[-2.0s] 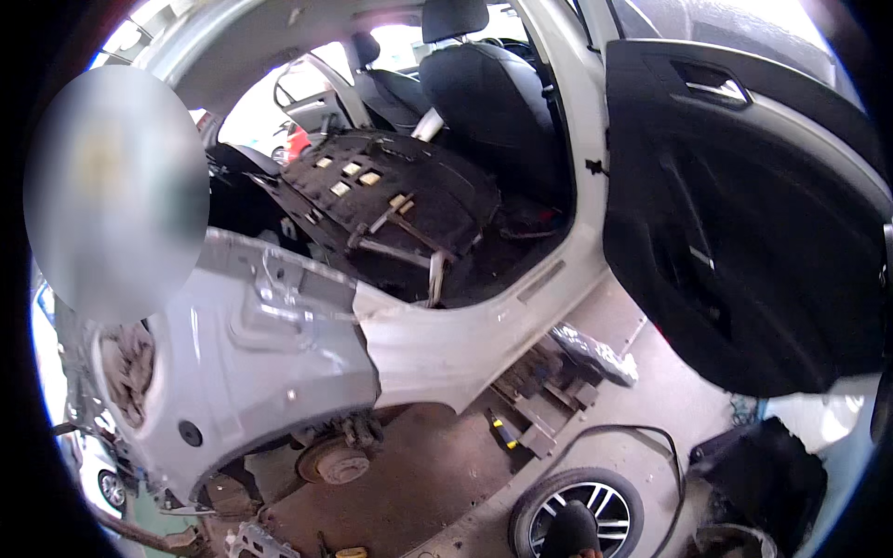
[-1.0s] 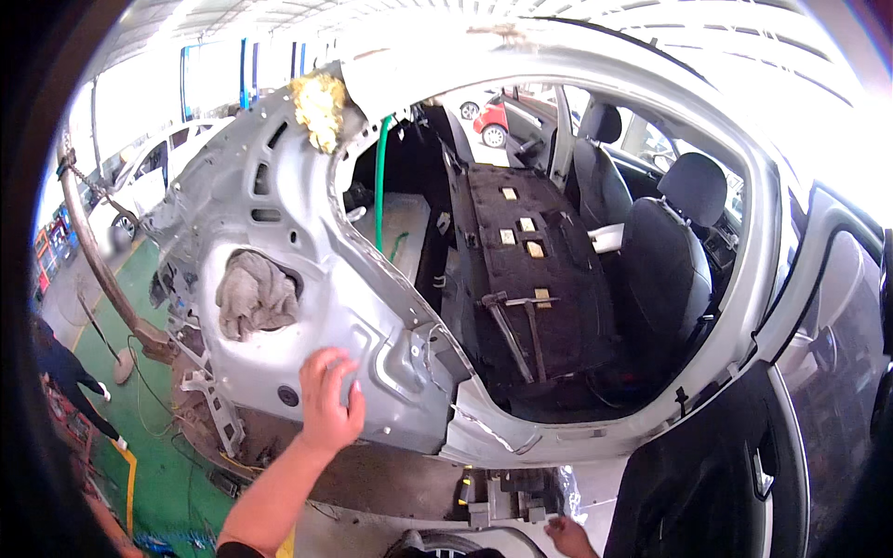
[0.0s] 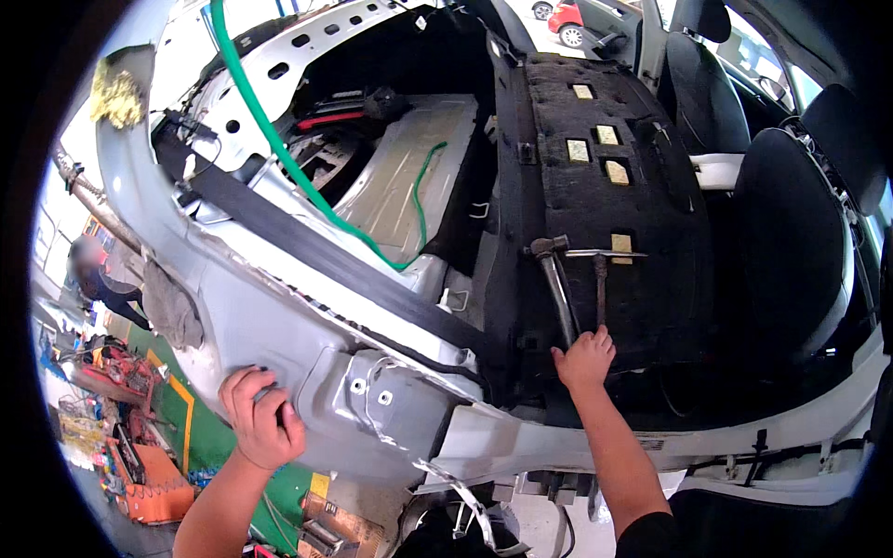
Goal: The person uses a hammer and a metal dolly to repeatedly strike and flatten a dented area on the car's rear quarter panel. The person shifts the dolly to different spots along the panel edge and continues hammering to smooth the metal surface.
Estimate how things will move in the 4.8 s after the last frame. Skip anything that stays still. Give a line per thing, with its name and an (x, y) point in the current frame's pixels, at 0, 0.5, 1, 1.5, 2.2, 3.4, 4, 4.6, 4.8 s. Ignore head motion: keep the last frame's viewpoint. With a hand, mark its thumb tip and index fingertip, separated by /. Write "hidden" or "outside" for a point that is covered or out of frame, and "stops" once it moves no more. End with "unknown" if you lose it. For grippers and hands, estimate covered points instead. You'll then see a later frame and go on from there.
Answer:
ball-peen hammer: (558, 290) (559, 282) (602, 348) outside hidden outside hidden hidden hidden
steel chisel: hidden hidden (586, 332) outside (274, 454) (341, 300) (329, 291) (339, 296) (361, 291)
left hand: (284, 406)/(279, 391) (290, 405)/(286, 391) (297, 402)/(291, 386) outside (271, 500)/(293, 468) (351, 328)/(363, 322) (335, 311)/(362, 321) (346, 320)/(363, 329) (372, 323)/(384, 325)
right hand: (561, 351)/(590, 336) (564, 325)/(582, 305) (612, 412)/(596, 380) outside outside outside unknown

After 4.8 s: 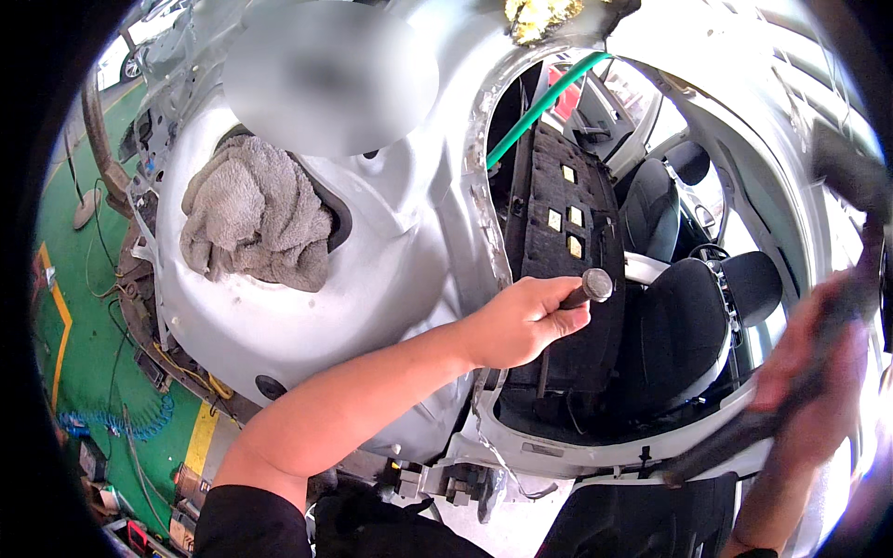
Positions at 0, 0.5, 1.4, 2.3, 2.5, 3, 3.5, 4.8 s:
ball-peen hammer: (829, 335) (758, 373) (697, 443) outside outside (616, 538) (652, 509) outside
steel chisel: (565, 299) (556, 283) (561, 345) (587, 334) (622, 340) (596, 344) hidden (567, 308)
left hand: (585, 319)/(574, 321) (585, 292)/(570, 311) (576, 369)/(573, 363) (592, 325)/(604, 312) (639, 314)/(636, 326) (621, 305)/(611, 315) (645, 341)/(629, 335) (601, 314)/(575, 327)
right hand: (838, 310)/(784, 283) (758, 373)/(730, 363) (694, 453)/(680, 427) outside outside (643, 547)/(639, 520) (672, 504)/(664, 483) outside/(646, 545)

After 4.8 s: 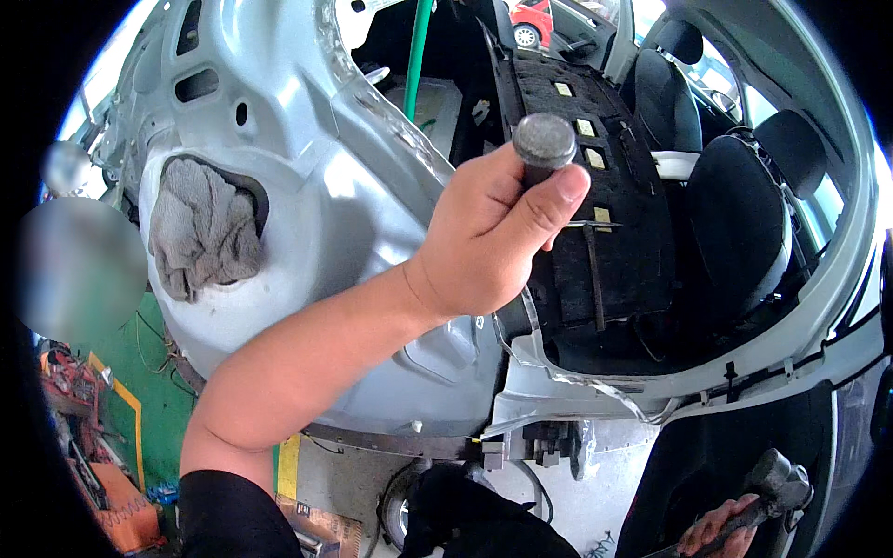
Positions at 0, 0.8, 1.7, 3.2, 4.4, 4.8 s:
ball-peen hammer: (742, 519) (735, 509) (750, 413) (648, 528) (630, 303) (645, 505)
steel chisel: (532, 188) (558, 254) (562, 242) (459, 231) (482, 243) (434, 245)
left hand: (579, 177)/(561, 214) (572, 281)/(567, 270) (576, 269)/(570, 257) (488, 251)/(482, 244) (504, 258)/(494, 257) (462, 255)/(455, 256)
right hand: (738, 538)/(739, 499) (684, 532)/(718, 468) (690, 412)/(711, 389) (614, 536)/(630, 495) (553, 335)/(617, 315) (622, 508)/(625, 504)

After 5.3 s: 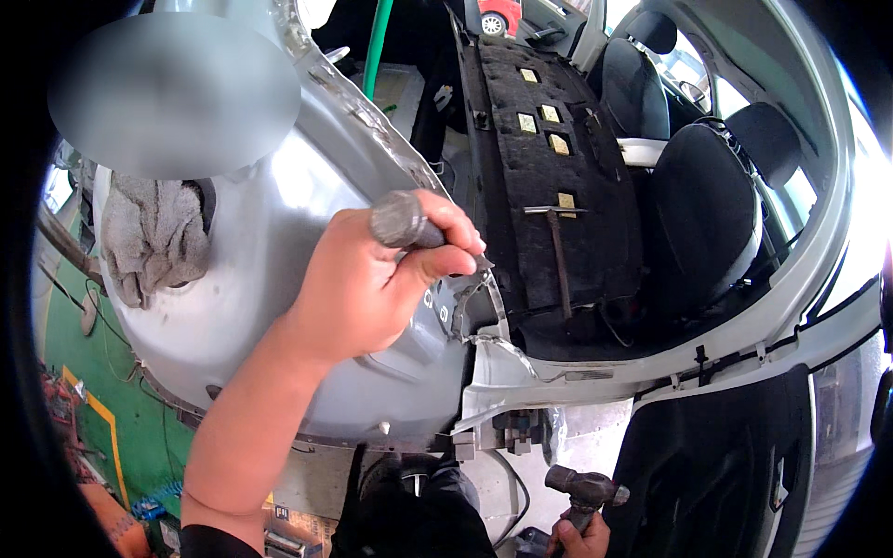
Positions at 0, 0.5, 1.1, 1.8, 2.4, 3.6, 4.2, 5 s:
ball-peen hammer: (578, 516) (727, 461) (867, 309) (631, 298) (660, 501) (563, 526) (674, 492) (366, 268)
steel chisel: (438, 240) (476, 231) (481, 232) (484, 259) (466, 243) (382, 316) (421, 272) (429, 249)
left hand: (472, 264)/(463, 247) (508, 259)/(493, 246) (515, 256)/(499, 241) (500, 273)/(494, 267) (487, 250)/(478, 255) (402, 313)/(394, 302) (425, 265)/(428, 264) (437, 246)/(440, 240)
right hand: (563, 521)/(564, 521) (677, 501)/(694, 426) (624, 369)/(689, 215) (560, 333)/(625, 314) (642, 503)/(640, 493) (536, 543)/(552, 530) (624, 516)/(655, 464) (380, 325)/(390, 247)

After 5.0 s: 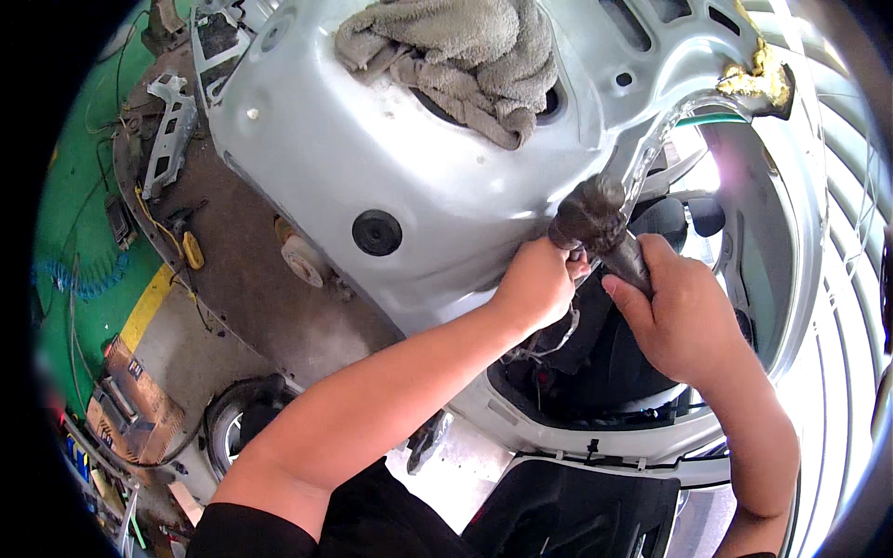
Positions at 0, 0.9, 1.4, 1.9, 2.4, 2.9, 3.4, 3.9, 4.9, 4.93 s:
ball-peen hammer: (628, 262) (626, 260) (704, 406) (696, 403) (687, 334) (664, 317) (669, 314) (646, 283) (703, 384) (703, 398)
steel chisel: (572, 259) (576, 268) (571, 257) (568, 268) (581, 265) (579, 275) (577, 272) (580, 271) (576, 293) (577, 293)
left hand: (582, 263)/(580, 260) (582, 277)/(575, 277) (584, 257)/(573, 257) (574, 261)/(568, 263) (583, 267)/(579, 264) (587, 280)/(581, 272) (585, 276)/(584, 268) (590, 277)/(580, 271) (581, 297)/(575, 289) (583, 297)/(575, 290)
right hand: (615, 290)/(644, 265) (616, 282)/(646, 272) (696, 404)/(689, 391) (685, 398)/(685, 384) (658, 346)/(679, 322) (639, 332)/(664, 305) (643, 326)/(671, 297) (632, 302)/(659, 283) (688, 377)/(689, 380) (686, 394)/(684, 396)

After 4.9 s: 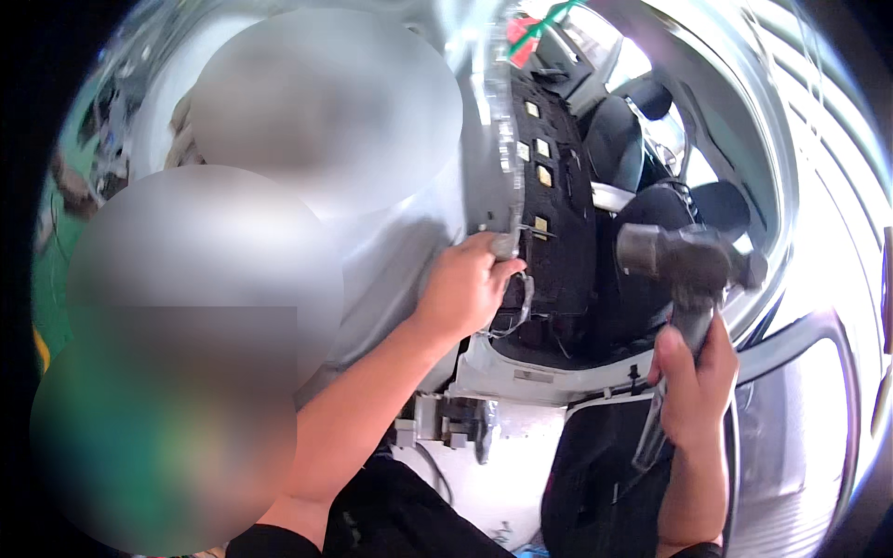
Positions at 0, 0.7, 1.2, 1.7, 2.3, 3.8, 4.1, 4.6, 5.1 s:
ball-peen hammer: (687, 324) (450, 515) (420, 536) (434, 509) (528, 452) (576, 395) (569, 423) (559, 436) (556, 417)
steel chisel: (509, 259) (560, 229) (536, 236) (574, 218) (542, 307) (540, 402) (529, 424) (515, 434) (518, 420)
thin twisted sheet-metal strip: (520, 318) (520, 318) (520, 318) (520, 318) (520, 318) (520, 318) (489, 331) (437, 368) (466, 359)
left hand: (516, 260)/(507, 256) (570, 191)/(552, 220) (562, 226)/(536, 260) (596, 155)/(587, 194) (582, 355)/(594, 345) (566, 426)/(547, 422) (554, 445)/(539, 435) (539, 462)/(524, 443) (545, 442)/(534, 427)
right hand: (659, 331)/(666, 325) (439, 519)/(450, 522) (404, 533)/(408, 531) (427, 515)/(433, 517) (462, 503)/(466, 509) (495, 372)/(503, 354) (472, 356)/(477, 340) (432, 443)/(435, 441) (453, 424)/(465, 402)

